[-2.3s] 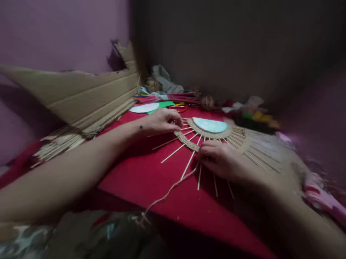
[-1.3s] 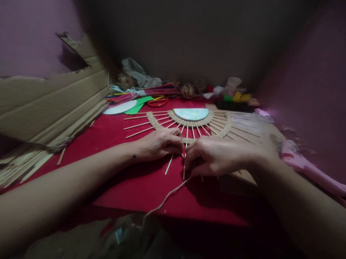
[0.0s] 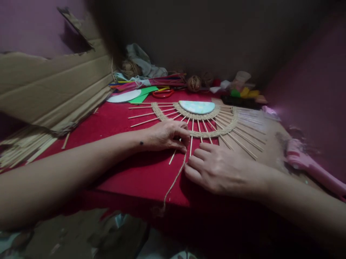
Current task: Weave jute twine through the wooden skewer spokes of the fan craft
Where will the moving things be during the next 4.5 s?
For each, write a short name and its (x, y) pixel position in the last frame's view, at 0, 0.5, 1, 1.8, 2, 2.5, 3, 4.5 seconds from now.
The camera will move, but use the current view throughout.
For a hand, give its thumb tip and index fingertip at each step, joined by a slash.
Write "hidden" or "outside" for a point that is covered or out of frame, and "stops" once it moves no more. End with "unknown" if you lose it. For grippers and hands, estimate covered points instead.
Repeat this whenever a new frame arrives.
jute twine strand: (177, 176) (178, 178) (179, 178) (194, 178) (195, 176) (198, 173) (194, 162) hidden
left hand: (187, 150)/(184, 149) (190, 148)/(186, 149) (192, 144)/(188, 149) (192, 148)/(189, 150) (192, 147)/(189, 149) (192, 147)/(189, 149) (188, 145)/(195, 132) (189, 142)/(197, 137)
right hand: (193, 170)/(194, 172) (193, 171)/(195, 172) (195, 165)/(191, 165) (215, 176)/(218, 182) (213, 165)/(211, 169) (205, 162)/(207, 165) (218, 129)/(224, 129) unknown

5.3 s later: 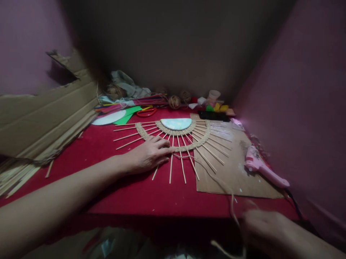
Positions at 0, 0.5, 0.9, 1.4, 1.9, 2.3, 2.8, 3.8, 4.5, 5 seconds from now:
jute twine strand: (223, 187) (185, 171) (186, 170) (204, 157) (199, 161) (199, 161) (201, 174) (216, 167) (227, 177) (222, 177)
left hand: (168, 158)/(177, 152) (174, 157)/(173, 151) (177, 153)/(174, 150) (180, 151)/(179, 150) (187, 154)/(187, 146) (185, 153)/(190, 147) (186, 152)/(191, 147) (189, 152)/(189, 154) (184, 153)/(186, 153) (186, 149)/(185, 147)
right hand: (242, 233)/(245, 243) (199, 173)/(196, 174) (193, 173)/(192, 177) (205, 155)/(204, 158) (205, 161)/(202, 163) (205, 161)/(203, 162) (206, 178)/(201, 178) (224, 165)/(222, 171) (221, 144)/(219, 147) (217, 145)/(216, 147)

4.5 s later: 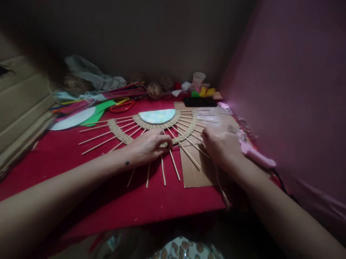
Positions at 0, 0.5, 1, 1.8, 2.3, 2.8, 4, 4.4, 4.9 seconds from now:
skewer fan craft: (157, 134) (158, 132) (158, 133) (158, 133) (158, 134) (144, 135) (144, 140) stops
jute twine strand: (215, 167) (211, 168) (209, 167) (207, 156) (218, 154) (193, 141) (206, 167) (207, 169) (197, 168)
left hand: (168, 149)/(171, 149) (169, 144)/(169, 142) (183, 140)/(182, 134) (182, 142)/(185, 133) (181, 144)/(186, 135) (161, 148)/(168, 137) (158, 149)/(163, 144) (171, 149)/(171, 152) (170, 149)/(171, 150)
right hand: (207, 134)/(206, 136) (203, 135)/(203, 137) (203, 135)/(201, 136) (210, 149)/(206, 152) (226, 153)/(223, 158) (202, 133)/(200, 136) (195, 140)/(193, 142) (198, 142)/(197, 144) (202, 167)/(199, 171)

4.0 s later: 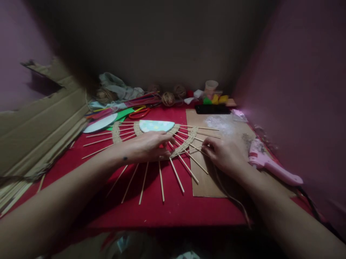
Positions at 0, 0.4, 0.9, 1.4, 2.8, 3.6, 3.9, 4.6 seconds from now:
jute twine strand: (217, 176) (218, 178) (207, 176) (214, 157) (225, 158) (233, 161) (234, 162) (224, 165)
left hand: (170, 153)/(174, 149) (182, 155)/(181, 157) (180, 155)/(181, 155) (179, 156)/(180, 157) (195, 141)/(191, 146) (194, 142)/(190, 144) (193, 140)/(190, 141) unknown
right hand: (206, 147)/(204, 149) (209, 149)/(208, 151) (213, 176)/(209, 179) (218, 148)/(217, 151) (217, 133)/(212, 136) (223, 145)/(222, 147) (225, 147)/(225, 151) (211, 121)/(208, 121)

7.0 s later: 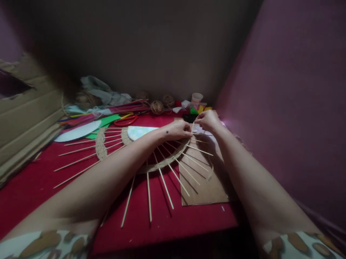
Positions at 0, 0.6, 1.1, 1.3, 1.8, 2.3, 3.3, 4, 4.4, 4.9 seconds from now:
skewer fan craft: (147, 153) (147, 154) (146, 153) (145, 152) (142, 150) (143, 153) (147, 161) (150, 161) stops
jute twine strand: (197, 147) (201, 148) (205, 146) (206, 146) (209, 157) (200, 181) (203, 185) (200, 184) (200, 183) (202, 161)
left hand: (191, 136)/(190, 137) (189, 137)/(191, 136) (193, 133)/(190, 136) (194, 131)/(192, 133) (188, 126)/(187, 128) (189, 132)/(186, 134) (188, 150)/(190, 152) (189, 151)/(186, 152) (190, 151)/(184, 153) (200, 147)/(197, 145)
right hand: (196, 125)/(196, 125) (196, 134)/(195, 135) (211, 143)/(206, 143) (210, 143)/(206, 144) (209, 175)/(201, 179) (196, 131)/(194, 130) (186, 140)/(189, 142) (188, 141)/(189, 142) stops

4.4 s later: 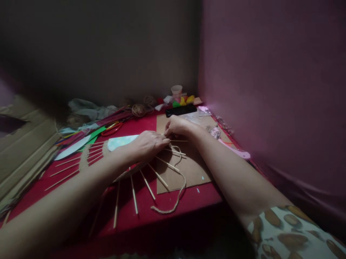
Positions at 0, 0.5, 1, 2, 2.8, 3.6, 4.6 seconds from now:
jute twine strand: (181, 173) (177, 151) (149, 158) (142, 176) (140, 176) (148, 192) (188, 170)
left hand: (166, 144)/(162, 147) (163, 138)/(161, 137) (141, 164)/(139, 165) (126, 211)/(140, 207) (127, 213)/(142, 207) (144, 212)/(153, 215) (213, 206)/(216, 201)
right hand: (165, 136)/(166, 136) (166, 135)/(167, 136) (166, 134)/(167, 136) (164, 134)/(164, 134) (166, 144)/(160, 147) (162, 152)/(160, 154) (162, 160)/(164, 157)

